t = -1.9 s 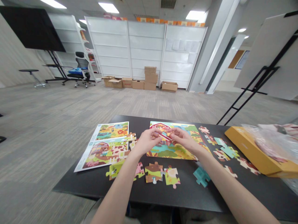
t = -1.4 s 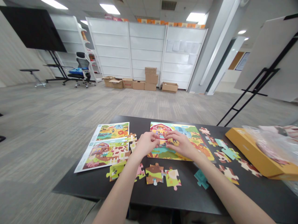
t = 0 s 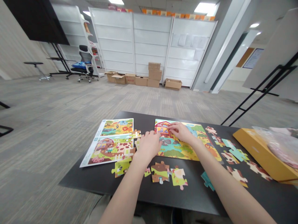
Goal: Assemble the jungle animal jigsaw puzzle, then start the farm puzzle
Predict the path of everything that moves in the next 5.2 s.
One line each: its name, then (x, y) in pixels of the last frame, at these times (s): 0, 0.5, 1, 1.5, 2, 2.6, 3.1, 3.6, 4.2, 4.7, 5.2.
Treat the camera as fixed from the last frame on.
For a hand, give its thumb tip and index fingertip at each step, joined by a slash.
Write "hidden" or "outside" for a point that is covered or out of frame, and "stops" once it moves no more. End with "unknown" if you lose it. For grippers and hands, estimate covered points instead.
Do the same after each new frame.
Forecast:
barn door puzzle piece: (218, 141) (218, 141) (218, 141) (218, 141) (217, 141) (215, 134) (172, 137) (169, 138) (171, 146) (170, 137) (170, 140)
left hand: (161, 141)/(159, 138) (164, 142)/(163, 135) (166, 143)/(163, 137) (165, 143)/(163, 135) (163, 140)/(163, 134) (154, 135)/(155, 132) (162, 139)/(164, 137) (162, 146)/(167, 136) (165, 140)/(167, 136) (165, 135)/(165, 132) (164, 142)/(166, 139)
right hand: (171, 129)/(166, 130) (171, 132)/(165, 132) (171, 131)/(166, 131) (208, 123)/(205, 123) (212, 137)/(215, 138) (210, 129)/(213, 129) (176, 136)/(177, 135) (172, 140)/(174, 139) (172, 141)/(173, 138) (175, 139)/(173, 134) (176, 147)/(173, 139)

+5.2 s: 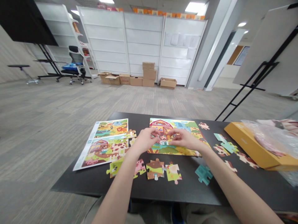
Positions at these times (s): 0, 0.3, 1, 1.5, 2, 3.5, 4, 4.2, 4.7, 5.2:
barn door puzzle piece: (163, 138) (169, 138) (173, 133) (170, 132) stops
pink and green pig puzzle piece: (140, 167) (140, 167) (140, 167) (140, 167) (140, 167) (140, 167) (136, 172) (135, 174) (149, 155) (160, 147)
left hand: (158, 139)/(160, 136) (160, 141)/(163, 139) (158, 139)/(158, 138) (159, 139)/(159, 137) (158, 139)/(157, 134) (153, 142)/(154, 139) (134, 177)/(131, 166) (135, 176)/(132, 167) (145, 157)/(150, 144) (157, 153)/(158, 142)
right hand: (170, 144)/(167, 136) (177, 146)/(173, 137) (177, 135)/(176, 129) (175, 136)/(173, 131) (173, 135)/(170, 133) (184, 128)/(183, 129) (182, 129)/(181, 131) (181, 130)/(181, 132) (176, 131)/(176, 133) (173, 134)/(173, 135)

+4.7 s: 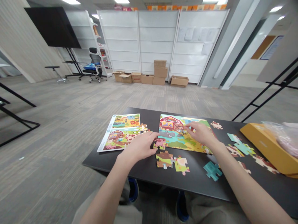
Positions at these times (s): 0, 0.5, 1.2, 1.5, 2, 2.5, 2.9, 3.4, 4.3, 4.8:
pink and green pig puzzle piece: (161, 143) (169, 139) (171, 143) (170, 141) (172, 142) (175, 143) stops
brown puzzle piece with green stripe: (164, 159) (164, 159) (164, 159) (164, 159) (164, 159) (162, 156) (146, 157) hidden hidden (150, 159)
teal and brown puzzle piece: hidden hidden hidden hidden hidden (169, 158) (169, 158) (167, 160) (169, 164) (191, 176)
left hand: (155, 148)/(160, 137) (166, 146)/(167, 136) (168, 148)/(171, 141) (170, 146)/(168, 145) (143, 144)/(142, 144) (158, 162)/(162, 151) (146, 158)/(144, 150) (169, 170)/(170, 158) (167, 172)/(170, 160) (188, 182)/(188, 172)
right hand: (186, 128)/(185, 129) (183, 130)/(182, 132) (174, 141)/(170, 141) (171, 147)/(172, 144) (174, 147)/(171, 143) stops

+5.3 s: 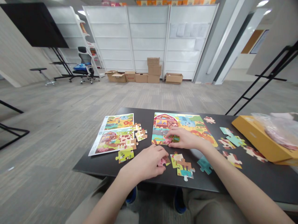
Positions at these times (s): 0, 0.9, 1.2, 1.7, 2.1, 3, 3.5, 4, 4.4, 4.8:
pink and brown corner puzzle piece: (164, 161) (155, 141) (155, 140) (156, 140) (156, 139) (156, 138) (159, 140) stops
green, white and brown puzzle piece: (137, 127) (137, 127) (137, 127) (137, 127) (137, 127) (137, 127) (137, 127) (136, 124) (150, 128) (166, 140)
left hand: (163, 168)/(169, 160) (154, 140)/(153, 140) (156, 147)/(156, 139) (157, 145)/(157, 140) (155, 144)/(156, 138) (154, 144)/(155, 138) (135, 129)/(135, 123) (134, 124)/(135, 121) (148, 127)/(147, 124) (168, 132)/(168, 126)
right hand: (170, 144)/(167, 140) (170, 145)/(167, 140) (170, 145)/(168, 140) (170, 145)/(165, 140) (168, 146)/(165, 142) (168, 144)/(165, 142) (169, 144)/(166, 142) (168, 144)/(166, 142) (167, 136)/(166, 136) (168, 133)/(164, 127)

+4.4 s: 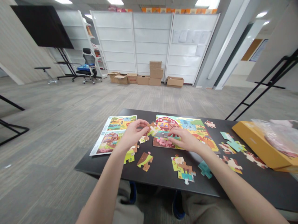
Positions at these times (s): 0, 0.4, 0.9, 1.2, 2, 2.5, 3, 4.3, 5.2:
green, white and brown puzzle piece: (153, 130) (168, 143) (173, 135) (171, 135) (170, 135) (171, 134) (173, 136) (175, 155) (167, 168)
left hand: (151, 129)/(149, 126) (170, 134)/(170, 128) (169, 131)/(172, 129) (168, 131)/(170, 128) (168, 129)/(168, 128) (168, 130)/(168, 129) (168, 132)/(171, 130) (171, 163)/(174, 150) (145, 141)/(146, 134)
right hand: (168, 138)/(168, 138) (170, 136)/(165, 129) (175, 133)/(173, 131) (175, 134)/(173, 131) (178, 138)/(173, 131) (176, 136)/(173, 131) (176, 134)/(176, 132) (191, 140)/(197, 136) (196, 146)/(195, 139)

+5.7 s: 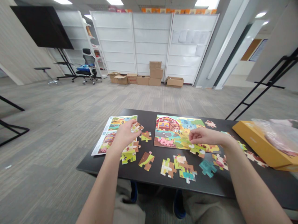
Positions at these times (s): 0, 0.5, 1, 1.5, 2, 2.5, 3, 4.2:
green, white and brown puzzle piece: (168, 168) (168, 168) (168, 168) (168, 168) (168, 168) (168, 168) (168, 166) (175, 134)
brown and lime puzzle piece: (137, 128) (134, 132) hidden hidden hidden (134, 133) stops
green and brown fence puzzle piece: (133, 146) (133, 146) (133, 143) (135, 146) (151, 142) (164, 135) (162, 135) (166, 135)
lime green puzzle piece: (197, 149) (199, 161) (196, 161) stops
left hand: (140, 131)/(138, 123) (136, 132)/(132, 128) (139, 145)/(138, 136) (138, 153)/(141, 140) (157, 148)/(157, 135) (169, 139)/(169, 130) (163, 138)/(167, 127) (170, 139)/(172, 132)
right hand: (190, 145)/(193, 143) (191, 159)/(188, 155) (189, 157)/(187, 149) (186, 154)/(186, 148) (179, 146)/(180, 144) (175, 171)/(169, 159) (171, 178)/(166, 163) (171, 135)/(172, 139)

